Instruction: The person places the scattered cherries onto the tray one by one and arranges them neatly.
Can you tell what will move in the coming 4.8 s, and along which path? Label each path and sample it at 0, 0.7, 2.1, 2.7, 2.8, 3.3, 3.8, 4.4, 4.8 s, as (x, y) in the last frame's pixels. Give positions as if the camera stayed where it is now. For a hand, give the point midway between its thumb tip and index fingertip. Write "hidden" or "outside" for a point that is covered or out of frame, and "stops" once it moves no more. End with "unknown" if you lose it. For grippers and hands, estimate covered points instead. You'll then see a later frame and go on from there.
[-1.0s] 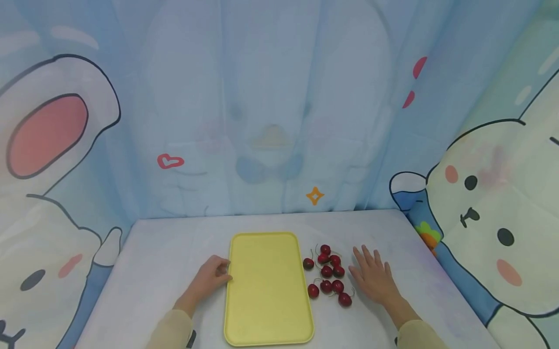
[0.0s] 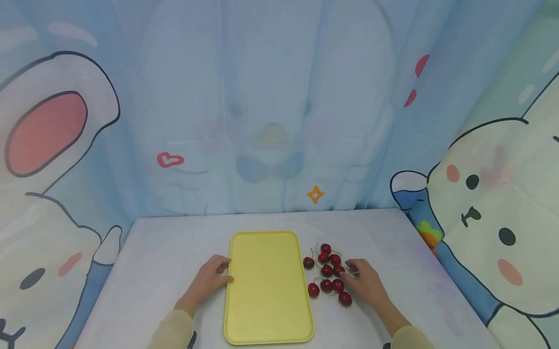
red cherry: (339, 270) (342, 268) (327, 244) (278, 245) (270, 245) (255, 252) stops
right hand: (356, 265) (356, 265) (339, 240) (292, 242) (284, 244) (270, 248) (266, 246) (273, 243) (294, 238)

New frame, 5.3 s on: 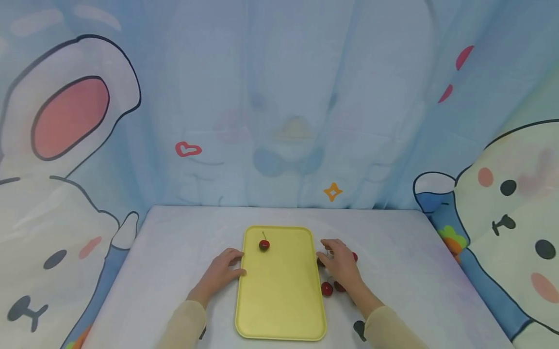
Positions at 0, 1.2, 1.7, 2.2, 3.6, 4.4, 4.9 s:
dark red cherry: (321, 263) (322, 260) (318, 250) (299, 244) (283, 247) stops
right hand: (334, 245) (336, 256) (331, 247) (313, 241) (297, 244) (316, 245) (343, 258)

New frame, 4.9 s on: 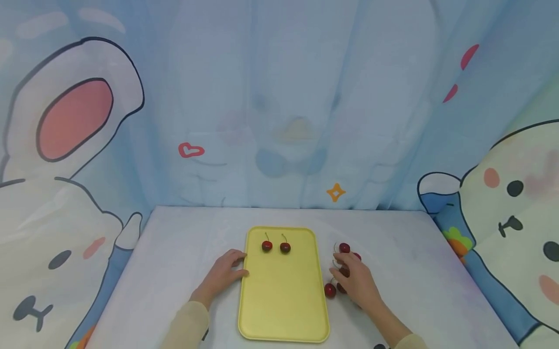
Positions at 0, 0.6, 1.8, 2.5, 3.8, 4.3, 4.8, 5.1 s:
red cherry: (363, 302) (363, 302) (365, 301) (345, 262) (304, 246) stops
right hand: (346, 259) (377, 284) (377, 295) (357, 259) (317, 243) (316, 242) (320, 241) (330, 245)

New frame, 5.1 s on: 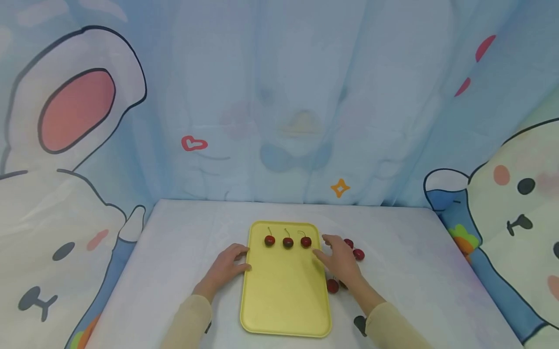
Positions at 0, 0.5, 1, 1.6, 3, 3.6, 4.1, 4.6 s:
red cherry: (358, 286) (358, 286) (358, 286) (358, 286) (343, 268) (304, 256) (281, 257) (271, 258)
right hand: (333, 242) (361, 259) (371, 275) (371, 283) (355, 265) (319, 254) (296, 255) (286, 255)

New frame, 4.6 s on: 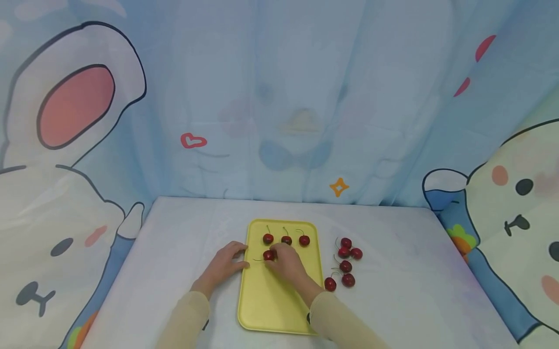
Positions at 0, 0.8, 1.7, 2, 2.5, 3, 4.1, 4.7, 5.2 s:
red cherry: (348, 280) (348, 280) (348, 280) (348, 280) (348, 280) (351, 279) (349, 277) (329, 263) (307, 257)
right hand: (284, 254) (282, 253) (308, 252) (321, 259) (349, 272) (365, 276) (362, 275) (343, 259) (322, 254)

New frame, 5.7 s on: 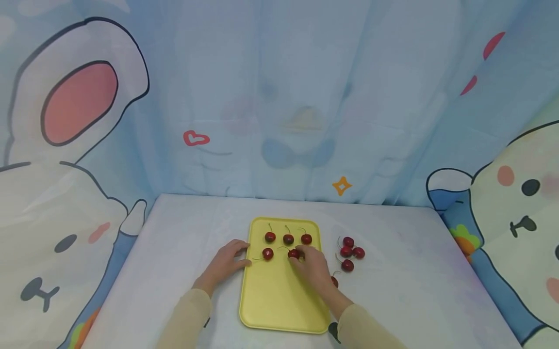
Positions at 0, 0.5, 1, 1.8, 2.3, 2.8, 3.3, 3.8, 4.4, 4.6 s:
red cherry: (335, 282) (335, 282) (335, 282) (335, 282) (335, 282) (335, 282) (335, 282) (331, 282) (331, 273) (329, 268)
right hand: (307, 251) (304, 252) (303, 253) (312, 249) (338, 257) (349, 273) (348, 278) (345, 278) (344, 269) (342, 265)

